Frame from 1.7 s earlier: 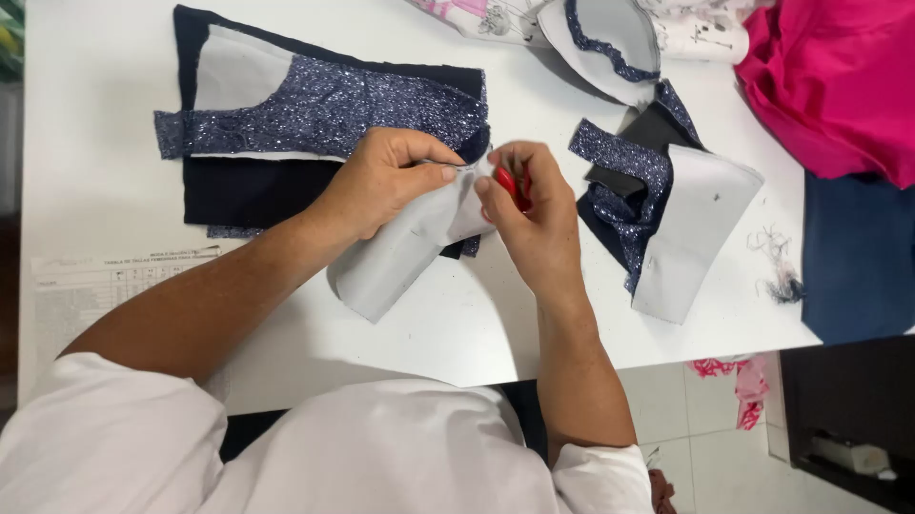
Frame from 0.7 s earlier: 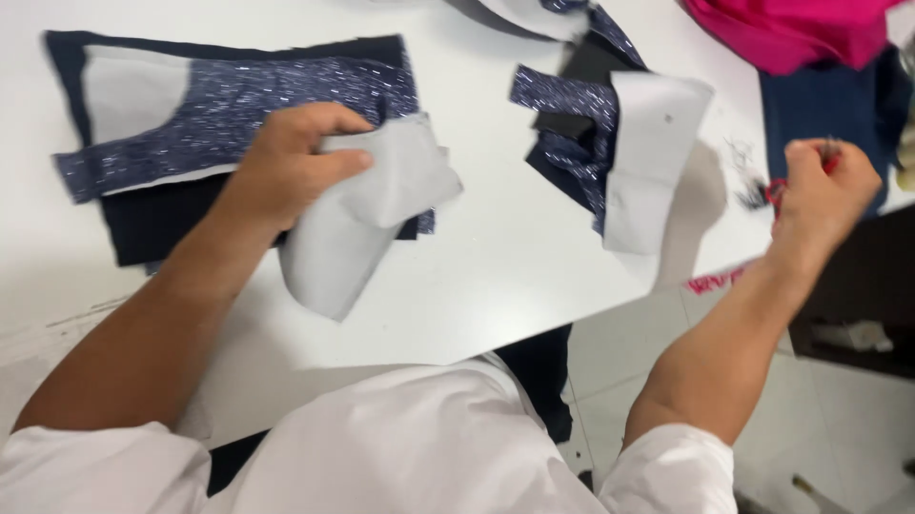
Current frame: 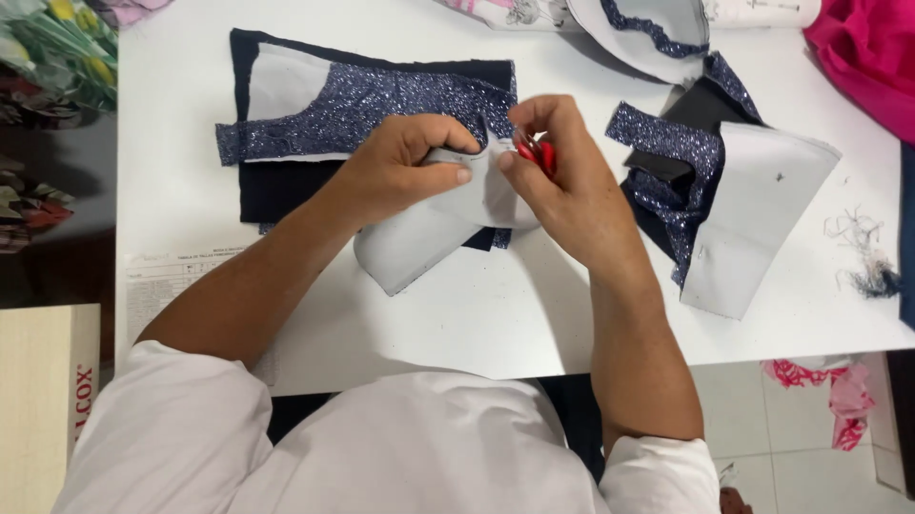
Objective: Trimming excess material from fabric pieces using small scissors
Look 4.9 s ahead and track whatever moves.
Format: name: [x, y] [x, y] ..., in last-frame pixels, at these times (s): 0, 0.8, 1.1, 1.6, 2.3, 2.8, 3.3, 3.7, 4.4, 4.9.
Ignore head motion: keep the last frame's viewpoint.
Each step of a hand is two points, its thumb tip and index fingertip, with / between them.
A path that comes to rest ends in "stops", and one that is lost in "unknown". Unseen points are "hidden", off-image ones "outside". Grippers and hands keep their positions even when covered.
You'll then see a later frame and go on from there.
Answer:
small red-handled scissors: [538, 154] [497, 185] [497, 186] [501, 186] [495, 193] [496, 184] [506, 205] [507, 182] stops
light grey fabric piece: [432, 226] [419, 237] stops
right hand: [510, 156]/[510, 123] [482, 194]/[485, 183] [482, 196]/[485, 185] [485, 193]/[488, 184] [479, 188]/[476, 184] [478, 187]/[482, 180] [486, 182]/[483, 179] [492, 184]/[491, 180] [489, 186]/[487, 176] [484, 184]/[481, 175]

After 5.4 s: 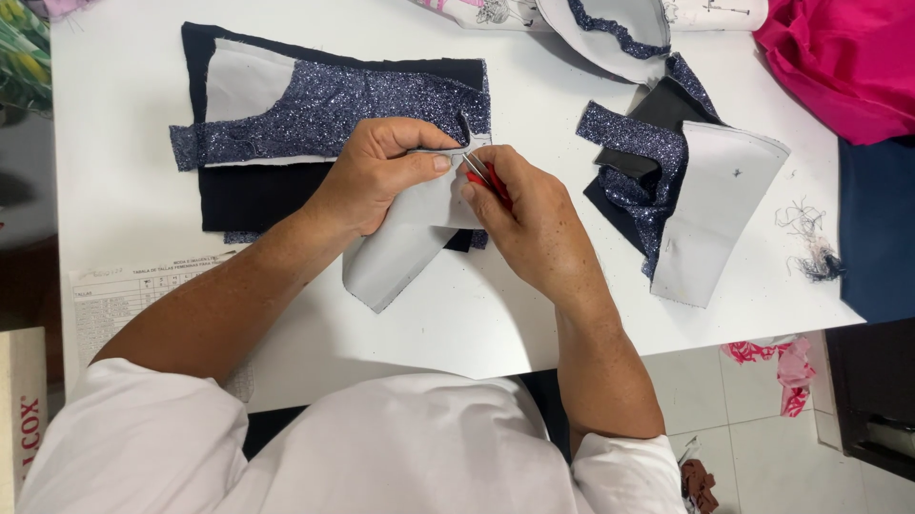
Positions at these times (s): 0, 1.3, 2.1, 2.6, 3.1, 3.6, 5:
small red-handled scissors: [485, 180] [485, 180] [485, 185] [485, 181] [488, 186] [485, 187] [511, 220]
left hand: [453, 167]/[463, 149] [455, 170]/[462, 156] [456, 174]/[464, 159] [454, 171]/[462, 160] [455, 170]/[463, 159] [455, 168]/[460, 157] [460, 181]/[472, 171]
right hand: [473, 186]/[470, 172] [470, 189]/[466, 175] [468, 186]/[462, 177] [470, 187]/[468, 176] [472, 189]/[467, 177] [469, 190]/[464, 177] [503, 187]/[514, 158]

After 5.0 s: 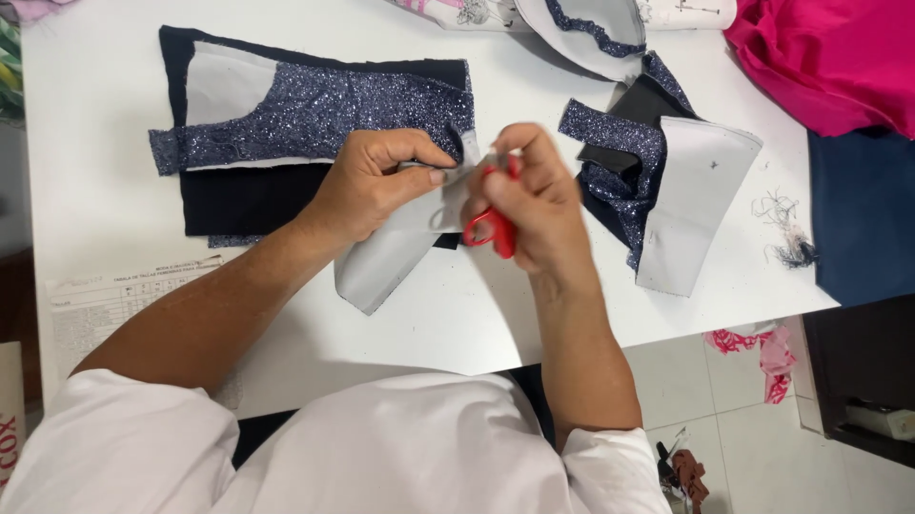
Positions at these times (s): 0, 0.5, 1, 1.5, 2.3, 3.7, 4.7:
small red-handled scissors: [496, 214] [508, 172] [498, 157] [476, 183] [475, 181] [470, 186] [463, 183]
left hand: [444, 176]/[457, 166] [441, 175]/[449, 159] [447, 173]/[445, 163] [444, 168]/[445, 147] [440, 166]/[445, 150] [442, 169]/[449, 153] [443, 173]/[454, 165]
right hand: [488, 181]/[498, 151] [477, 156]/[497, 137] [471, 156]/[483, 144] [465, 196]/[462, 173] [467, 191]/[462, 166] [460, 189]/[456, 173] [465, 195]/[457, 141]

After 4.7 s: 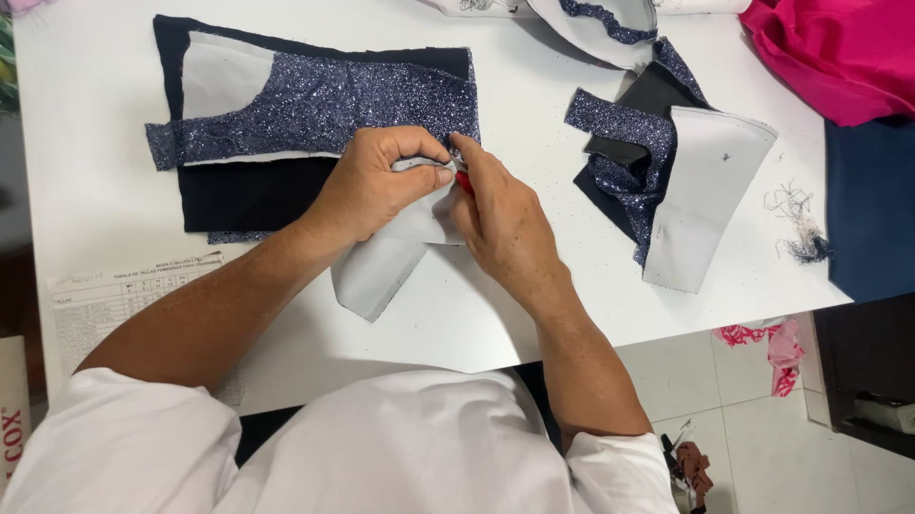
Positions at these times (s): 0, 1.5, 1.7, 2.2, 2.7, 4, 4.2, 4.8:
small red-handled scissors: [463, 181] outside [883, 234] [478, 190] [470, 189] stops
light grey fabric piece: [397, 244] [457, 219] [424, 211] [384, 237] [382, 244] stops
left hand: [443, 171]/[454, 163] [439, 171]/[450, 170] [414, 162]/[422, 155] [425, 169]/[438, 154] [436, 176]/[443, 161] [435, 176]/[450, 172] stops
right hand: [466, 193]/[457, 138] [896, 215]/[876, 221] [859, 228]/[882, 220] [469, 194]/[467, 174] [445, 190]/[456, 178] [451, 195]/[455, 179] [452, 193]/[452, 181] [445, 201]/[454, 181]

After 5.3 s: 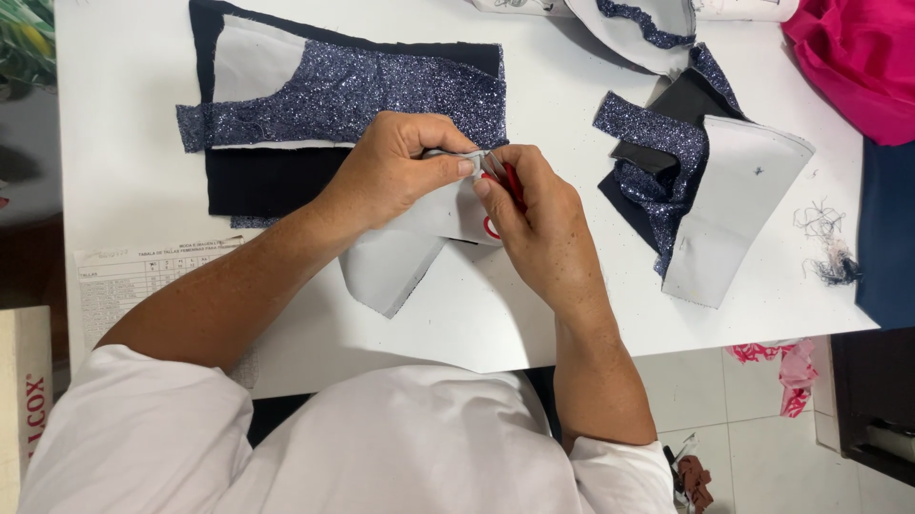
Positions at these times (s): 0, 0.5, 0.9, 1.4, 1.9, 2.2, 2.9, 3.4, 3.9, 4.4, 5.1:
small red-handled scissors: [502, 183] [499, 182] [502, 185] [520, 183] [510, 176] [509, 178] [507, 182] stops
right hand: [481, 185]/[489, 170] [477, 188]/[484, 174] [479, 184]/[486, 175] [500, 178]/[509, 162] [492, 181]/[494, 167] [493, 183]/[495, 168] [493, 178]/[495, 173] [487, 180]/[494, 171] [485, 183]/[493, 173] [486, 181]/[494, 176] [486, 178]/[503, 159]

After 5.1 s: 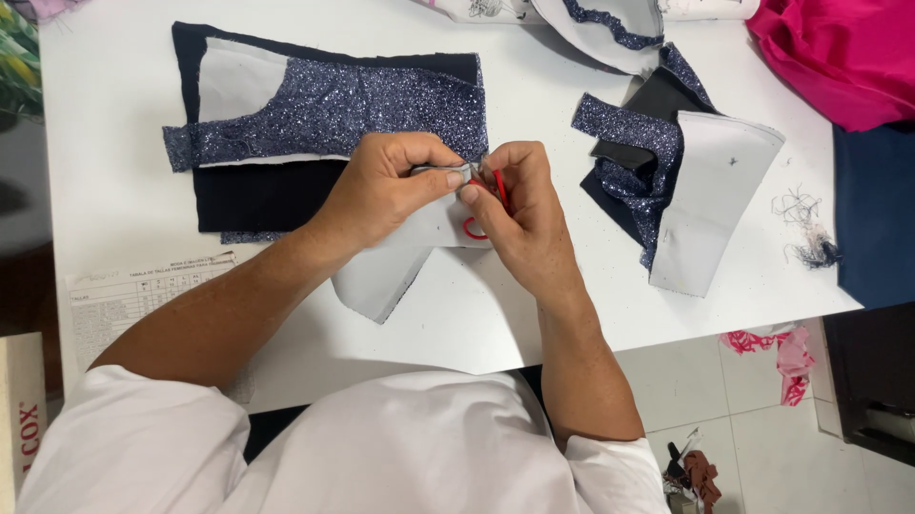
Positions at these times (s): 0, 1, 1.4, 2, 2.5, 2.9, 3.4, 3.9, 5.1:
small red-handled scissors: [488, 193] [476, 188] [511, 195] [589, 209] [816, 249] [855, 203] [484, 199] [481, 189] [480, 192]
light grey fabric piece: [403, 247] [401, 248] [405, 243] [413, 233] [428, 222] [429, 224] [402, 248] [396, 247] [394, 249]
left hand: [462, 176]/[470, 181] [453, 179]/[467, 182] [458, 173]/[471, 168] [448, 173]/[464, 161] [442, 154]/[439, 139] [429, 156]/[425, 133] [451, 175]/[457, 157] [453, 174]/[461, 159] [454, 178]/[462, 172]
right hand: [468, 187]/[483, 168] [470, 193]/[474, 125] [487, 178]/[490, 168] [605, 164]/[593, 164] [836, 211]/[836, 208] [850, 208]/[856, 188] [462, 210]/[465, 187] [467, 191]/[467, 176] [466, 196]/[465, 188]

